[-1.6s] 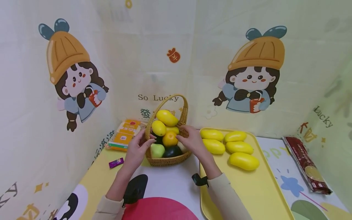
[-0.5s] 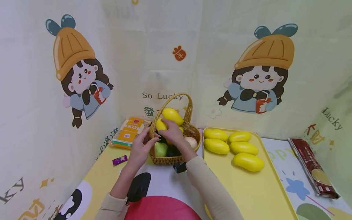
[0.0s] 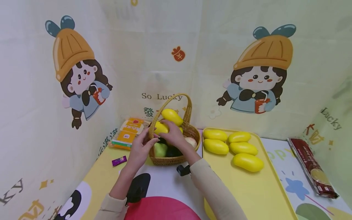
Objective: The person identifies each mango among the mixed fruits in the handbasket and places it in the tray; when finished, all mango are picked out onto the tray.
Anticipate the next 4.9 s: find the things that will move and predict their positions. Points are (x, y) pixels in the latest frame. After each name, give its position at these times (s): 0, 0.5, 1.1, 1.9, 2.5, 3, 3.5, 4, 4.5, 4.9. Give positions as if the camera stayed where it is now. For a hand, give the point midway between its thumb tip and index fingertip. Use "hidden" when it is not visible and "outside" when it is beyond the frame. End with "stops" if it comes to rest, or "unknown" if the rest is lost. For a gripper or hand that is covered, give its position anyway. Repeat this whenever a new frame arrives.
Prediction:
yellow mango: (161, 128) (170, 134) (188, 146) (222, 156) (220, 162) (220, 158) (225, 158) stops
right hand: (159, 128) (169, 135) (187, 147) (221, 156) (220, 162) (220, 159) (228, 151) (208, 146) (186, 135) (177, 121)

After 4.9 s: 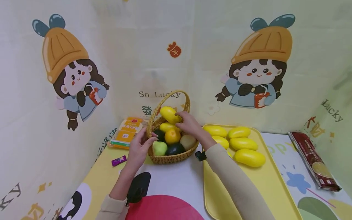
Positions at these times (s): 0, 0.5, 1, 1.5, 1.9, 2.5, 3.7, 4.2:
yellow mango: (171, 115) (168, 114) (164, 121) (168, 123) (178, 128) (197, 137) (233, 154) (248, 175)
right hand: (175, 119) (168, 116) (165, 121) (170, 122) (181, 127) (201, 137) (237, 153) (252, 173)

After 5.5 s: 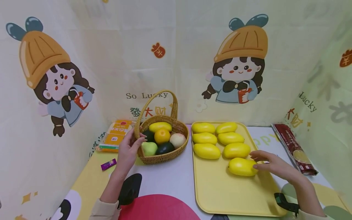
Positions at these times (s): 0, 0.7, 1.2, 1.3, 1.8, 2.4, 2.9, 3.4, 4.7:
yellow mango: (160, 127) (160, 127) (160, 127) (160, 127) (160, 127) (153, 126) (151, 126) (150, 126) (153, 121)
right hand: (252, 161) (218, 150) (175, 138) (170, 133) (162, 127) (161, 127) (160, 125) (157, 125) (160, 121)

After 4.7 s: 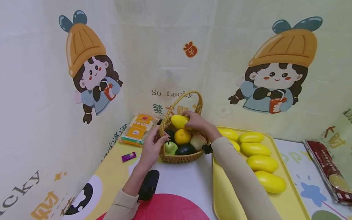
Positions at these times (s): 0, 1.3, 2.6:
yellow mango: (181, 122) (205, 140) (235, 180)
right hand: (183, 122) (207, 142) (229, 179)

